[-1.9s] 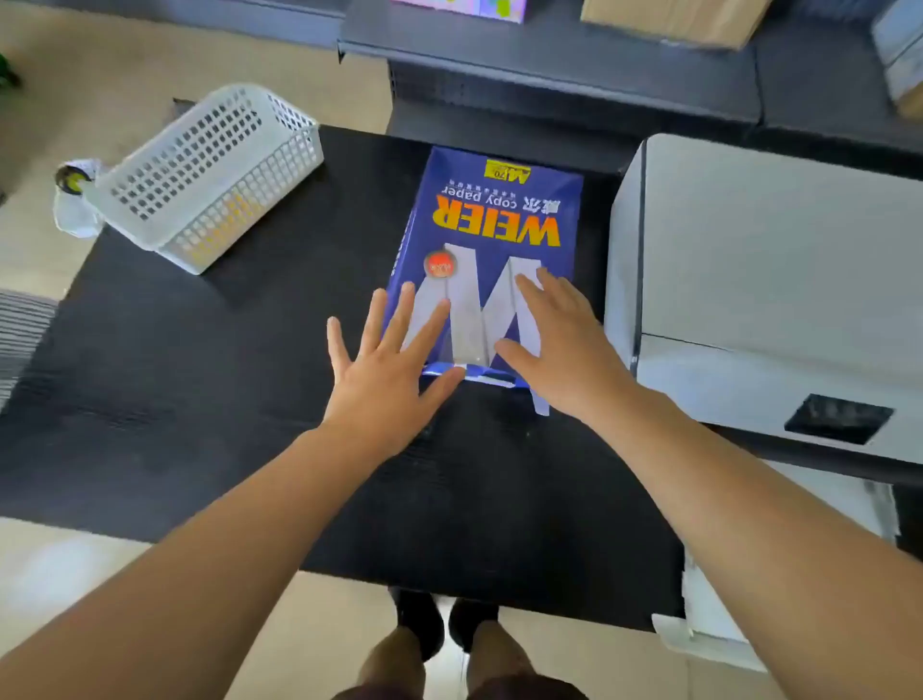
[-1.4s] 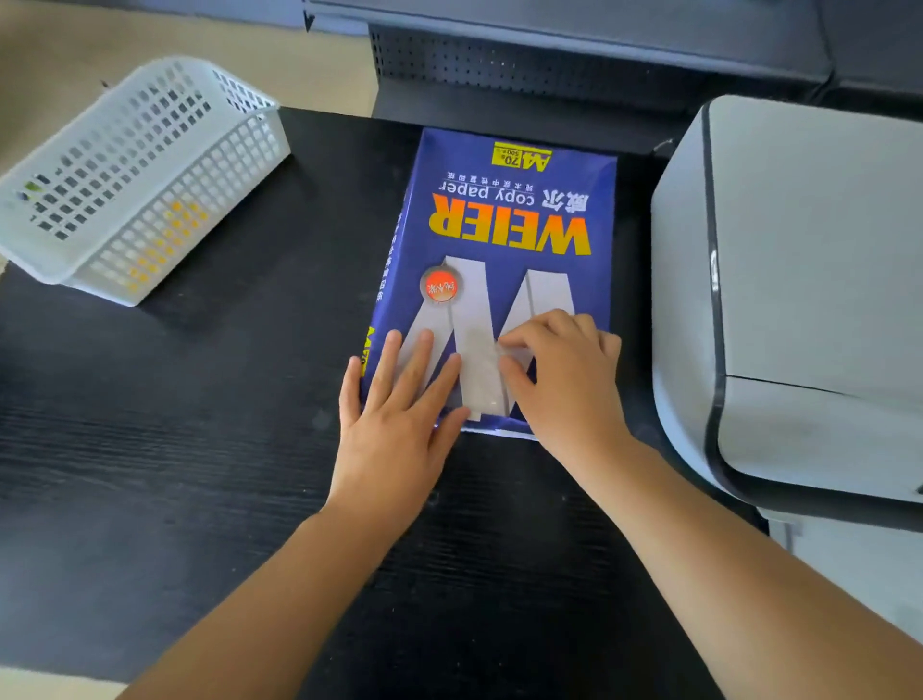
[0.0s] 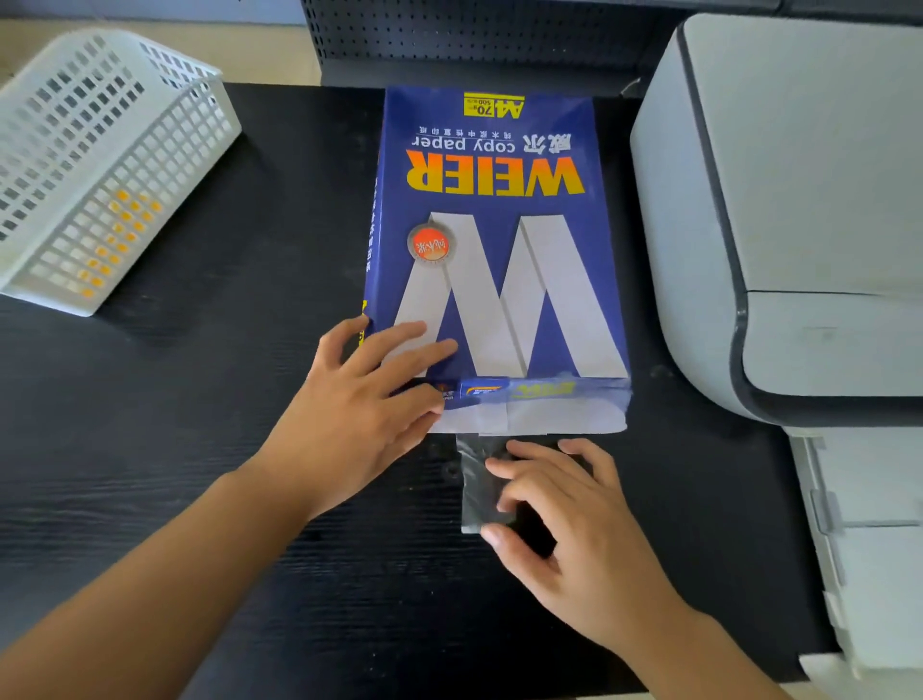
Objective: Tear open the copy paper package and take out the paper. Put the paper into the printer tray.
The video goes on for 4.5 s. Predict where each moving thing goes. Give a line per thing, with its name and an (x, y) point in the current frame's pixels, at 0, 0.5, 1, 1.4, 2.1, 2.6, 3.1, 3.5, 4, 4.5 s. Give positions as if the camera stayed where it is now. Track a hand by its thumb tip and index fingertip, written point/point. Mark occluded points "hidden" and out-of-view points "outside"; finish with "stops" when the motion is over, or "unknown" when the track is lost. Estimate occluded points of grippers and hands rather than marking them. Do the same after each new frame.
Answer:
white paper sheets: hidden (488, 379) (461, 372) (463, 367) (523, 432) (492, 500) (508, 524) (581, 642) outside outside
left hand: (432, 408)/(430, 402) (427, 341)/(420, 348) (422, 352)/(427, 351) (422, 353)/(425, 348) (435, 393)/(452, 352) (389, 508)/(411, 462) (383, 539)/(398, 483) outside/(427, 643) outside outside
right hand: (488, 522)/(505, 511) (489, 457)/(492, 470) (488, 388)/(487, 367) (497, 367)/(491, 373) (523, 460)/(515, 459) (512, 591)/(504, 570) (628, 512)/(615, 464) (704, 656)/(687, 581) outside outside

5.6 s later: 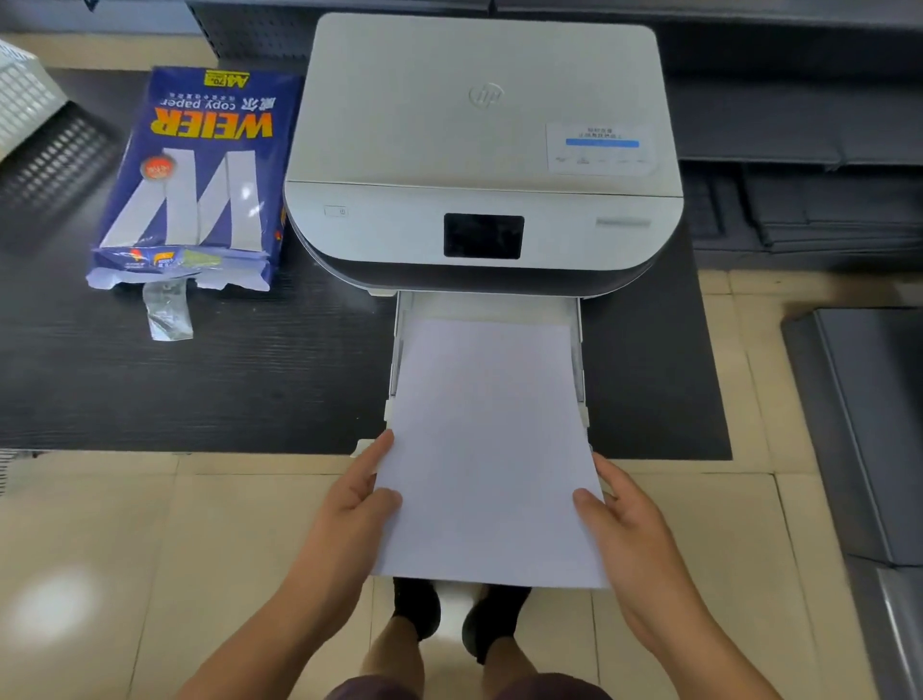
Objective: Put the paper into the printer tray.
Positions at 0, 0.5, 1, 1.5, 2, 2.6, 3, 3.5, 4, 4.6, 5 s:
white paper sheets: (490, 445) (489, 398) (490, 383) (492, 365) (491, 355) (490, 359) (487, 367) stops
white printer paper tray: (487, 312) (487, 312) (487, 312) (487, 312) (487, 312) (487, 312) (487, 312) (487, 312) (487, 312) (482, 379) (483, 380)
left hand: (386, 495)/(395, 435) (399, 436)/(402, 389) (402, 422)/(410, 375) (414, 390)/(420, 341) (439, 373)/(410, 330) (425, 428)/(430, 388) (419, 440)/(424, 400) (410, 439)/(417, 405) (389, 357)/(367, 319) (394, 356)/(390, 345) (394, 357)/(392, 344)
right hand: (578, 490)/(571, 450) (573, 472)/(573, 428) (572, 448)/(566, 405) (575, 408)/(578, 372) (562, 411)/(566, 379) (557, 427)/(561, 396) (554, 448)/(557, 412) (558, 446)/(554, 411) (582, 369)/(593, 339) (575, 367)/(570, 347) (577, 372)/(574, 346)

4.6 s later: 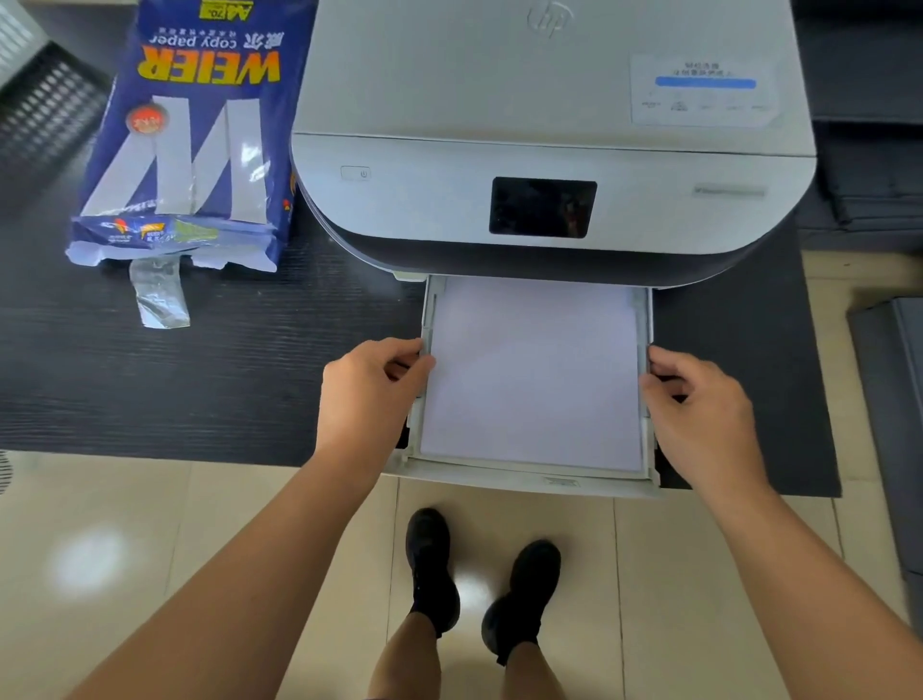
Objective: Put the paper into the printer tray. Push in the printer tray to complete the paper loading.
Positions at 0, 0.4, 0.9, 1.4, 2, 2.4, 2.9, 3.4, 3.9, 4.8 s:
white paper sheets: (534, 371) (534, 371) (534, 371) (534, 371) (534, 371) (534, 371) (537, 316) (538, 293) hidden hidden
white printer paper tray: (534, 390) (533, 389) (532, 389) (533, 389) (533, 393) (534, 386) (534, 335) (531, 302) (530, 285) (531, 283)
left hand: (425, 355)/(419, 341) (424, 357)/(422, 340) (424, 360)/(426, 342) (427, 365)/(425, 347) (453, 517)/(451, 429) (435, 465)/(437, 405) (447, 360)/(369, 267) (455, 304)/(359, 244) (457, 276)/(353, 249) (459, 275)/(348, 254)
right hand: (648, 376)/(642, 350) (650, 382)/(646, 348) (651, 377)/(642, 345) (647, 384)/(642, 347) (604, 529)/(636, 438) (632, 486)/(646, 423) (626, 375)/(696, 319) (619, 319)/(690, 277) (620, 292)/(695, 282) (619, 288)/(697, 279)

